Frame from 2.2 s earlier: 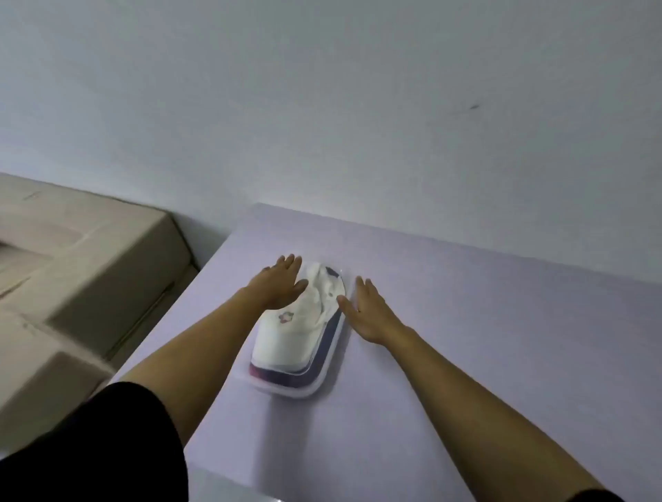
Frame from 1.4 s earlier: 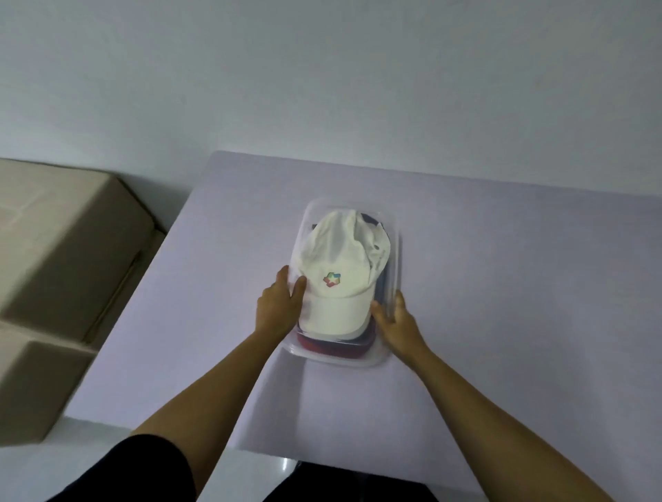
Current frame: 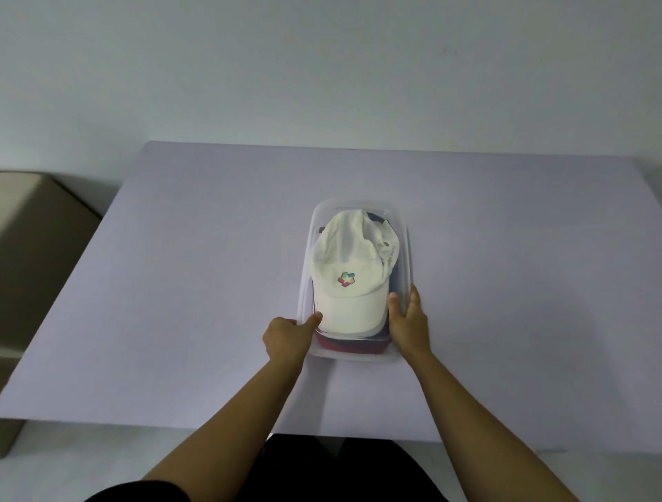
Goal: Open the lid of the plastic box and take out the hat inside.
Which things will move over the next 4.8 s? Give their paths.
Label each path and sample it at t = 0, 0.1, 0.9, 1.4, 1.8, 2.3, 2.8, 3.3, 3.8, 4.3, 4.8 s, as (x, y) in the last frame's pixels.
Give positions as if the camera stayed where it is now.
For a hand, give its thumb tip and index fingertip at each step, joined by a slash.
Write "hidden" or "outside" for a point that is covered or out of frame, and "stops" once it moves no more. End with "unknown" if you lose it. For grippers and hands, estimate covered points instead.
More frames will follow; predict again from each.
clear plastic lid: (356, 279) (356, 279) (355, 273) (255, 242) (260, 280) stops
white cap with colorful logo: (354, 272) (354, 273) (354, 274) (354, 274) (354, 274) (354, 274) (354, 274) (346, 271) (418, 205) (449, 220) (457, 212)
left hand: (318, 313)/(298, 337) (319, 313)/(297, 335) (322, 304)/(304, 314) (206, 279)/(202, 269) (221, 310)/(221, 304) (225, 313)/(211, 300) (309, 273)/(300, 259) (301, 266)/(302, 259) (303, 269)/(301, 261) stops
right hand: (393, 293)/(412, 283) (393, 294)/(412, 283) (411, 281)/(412, 282) (400, 306)/(412, 282) (402, 305)/(412, 280) (393, 301)/(409, 279) (370, 301)/(391, 304) (367, 283)/(374, 282) (449, 219)/(443, 215) (474, 225)/(470, 229) (415, 215)/(418, 209)

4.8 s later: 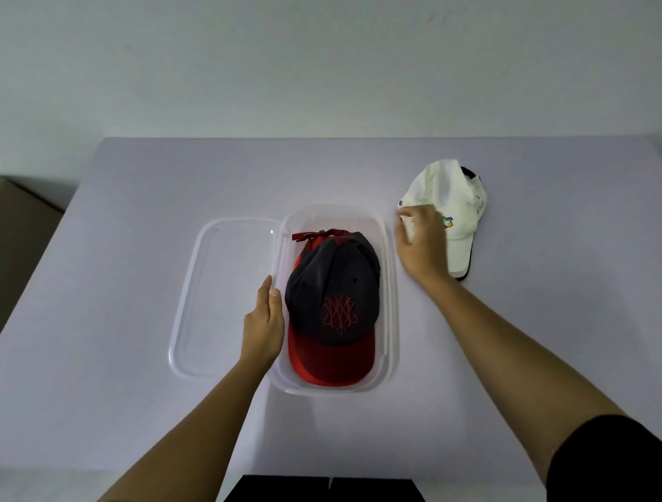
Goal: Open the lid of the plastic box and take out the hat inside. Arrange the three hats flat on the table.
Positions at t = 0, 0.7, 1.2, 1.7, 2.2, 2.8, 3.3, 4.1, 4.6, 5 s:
dark gray cap with maroon brim: (333, 307) (332, 277) (462, 296) (430, 319) (444, 334) (444, 334) (444, 334) (440, 342) (470, 336) (486, 335)
red cap with black patch: (329, 372) (329, 372) (329, 372) (329, 372) (334, 307) (428, 205) (570, 246) (557, 257) stops
left hand: (273, 289)/(269, 275) (272, 288)/(269, 275) (275, 289)/(271, 274) (285, 298)/(270, 273) (314, 279)/(303, 268) (395, 149)/(383, 178) (562, 201)/(547, 214) (456, 279)/(437, 251) (495, 300)/(486, 305) (486, 278)/(459, 309)
right hand: (398, 220)/(401, 211) (383, 223)/(376, 221) (520, 236)/(506, 229) (431, 280)/(444, 262) (349, 342)/(384, 305) (415, 254)/(456, 224) (562, 277)/(577, 258) (490, 304)/(479, 282) (507, 318)/(514, 314) (526, 301)/(526, 306)

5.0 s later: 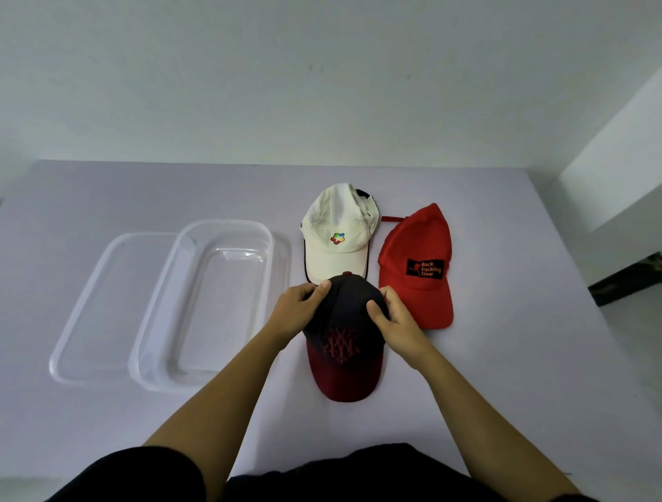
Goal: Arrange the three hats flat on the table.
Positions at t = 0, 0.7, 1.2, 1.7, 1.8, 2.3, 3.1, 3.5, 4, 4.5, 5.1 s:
dark gray cap with maroon brim: (345, 335) (345, 348) (354, 344) (343, 351) (341, 348) (347, 340) (342, 334) (333, 334) (338, 331) (331, 333) (344, 340)
left hand: (331, 281)/(318, 311) (311, 297)/(312, 309) (312, 299)/(320, 307) (310, 293)/(312, 305) (310, 288)/(312, 301) (313, 283)/(318, 293) (318, 383)/(303, 343) (321, 384)/(300, 347) (317, 375)/(297, 343) (307, 378)/(294, 346) (322, 392)/(306, 351)
right hand: (366, 301)/(367, 305) (386, 304)/(390, 320) (389, 301)/(384, 299) (385, 300)/(393, 317) (385, 296)/(392, 315) (388, 296)/(382, 304) (357, 399)/(382, 350) (356, 387)/(369, 343) (363, 378)/(379, 338) (365, 379)/(370, 345) (366, 390)/(374, 348)

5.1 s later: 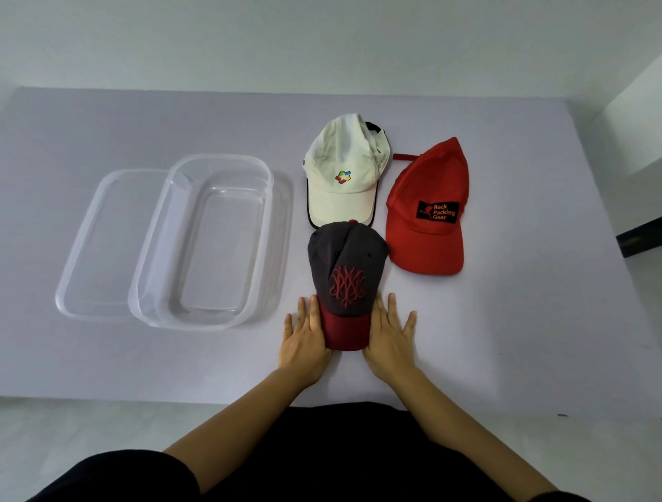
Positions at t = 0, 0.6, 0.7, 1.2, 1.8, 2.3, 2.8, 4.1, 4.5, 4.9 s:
dark gray cap with maroon brim: (346, 284) (345, 280) (344, 279) (338, 287) (340, 293) (367, 280) stops
red cap with black patch: (428, 209) (428, 209) (428, 209) (428, 209) (428, 209) (428, 209) (432, 209) (454, 240) (452, 249) (452, 249)
left hand: (323, 332)/(307, 294) (301, 239)/(300, 235) (303, 238)/(309, 240) (293, 233)/(298, 239) (297, 242)/(310, 242) (347, 165)/(356, 165) (427, 180)/(415, 172) (455, 176)/(455, 190) (437, 199)/(429, 213) (443, 195)/(433, 206)
right hand: (367, 332)/(377, 293) (388, 257)/(387, 240) (380, 253)/(379, 241) (387, 256)/(390, 265) (378, 249)/(374, 251) (458, 203)/(463, 189) (430, 240)/(465, 213) (488, 204)/(490, 209) (490, 213)/(484, 216) (486, 214)/(488, 220)

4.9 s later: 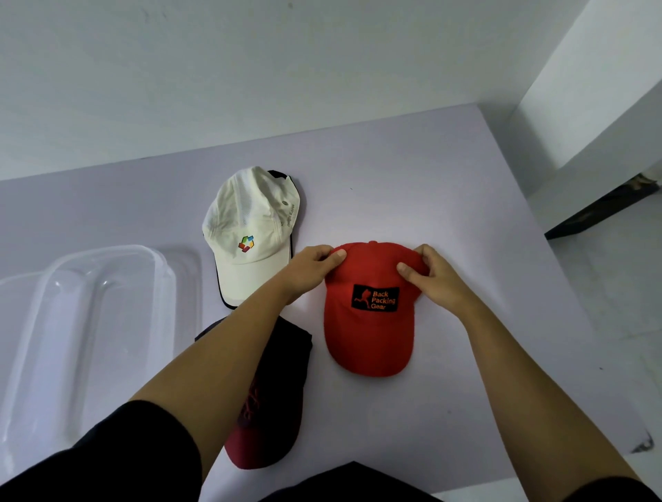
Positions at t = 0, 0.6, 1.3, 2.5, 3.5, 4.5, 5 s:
red cap with black patch: (371, 304) (367, 296) (368, 289) (373, 291) (378, 289) (368, 304) (394, 320)
left hand: (346, 251)/(335, 268) (308, 251)/(312, 237) (354, 348)/(331, 306) (358, 348)/(342, 300) (363, 348)/(342, 301) (413, 261)/(395, 251) (444, 264)/(431, 272)
right hand: (397, 263)/(404, 265) (436, 259)/(430, 249) (395, 345)/(403, 314) (402, 344)/(412, 299) (395, 348)/(407, 305) (364, 339)/(408, 290) (454, 273)/(424, 270)

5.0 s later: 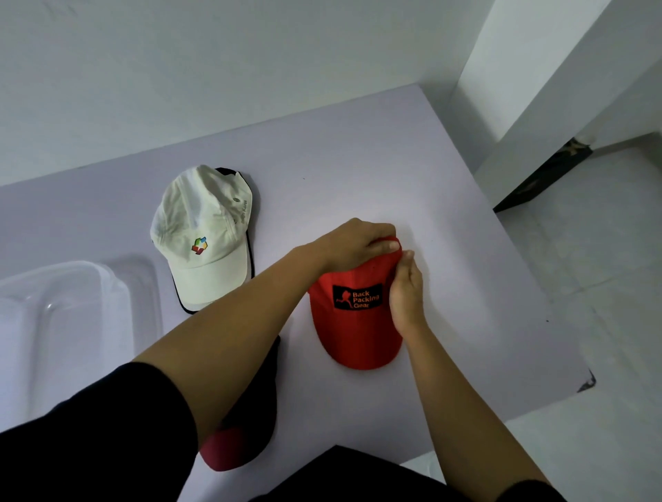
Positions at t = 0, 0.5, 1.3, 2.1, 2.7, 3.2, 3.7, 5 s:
red cap with black patch: (357, 303) (359, 302) (363, 302) (358, 303) (352, 307) (347, 308) (343, 306) (332, 287)
left hand: (395, 243)/(385, 253) (388, 236)/(381, 232) (318, 242)/(337, 269) (319, 244)/(342, 260) (297, 239)/(310, 266) (315, 237)/(319, 271) (302, 230)/(303, 260) (187, 245)/(153, 218)
right hand: (408, 251)/(380, 251) (401, 241)/(396, 277) (404, 245)/(391, 278) (400, 249)/(374, 269) (402, 241)/(378, 265) (376, 248)/(370, 266) (372, 243)/(366, 251) (210, 286)/(226, 209)

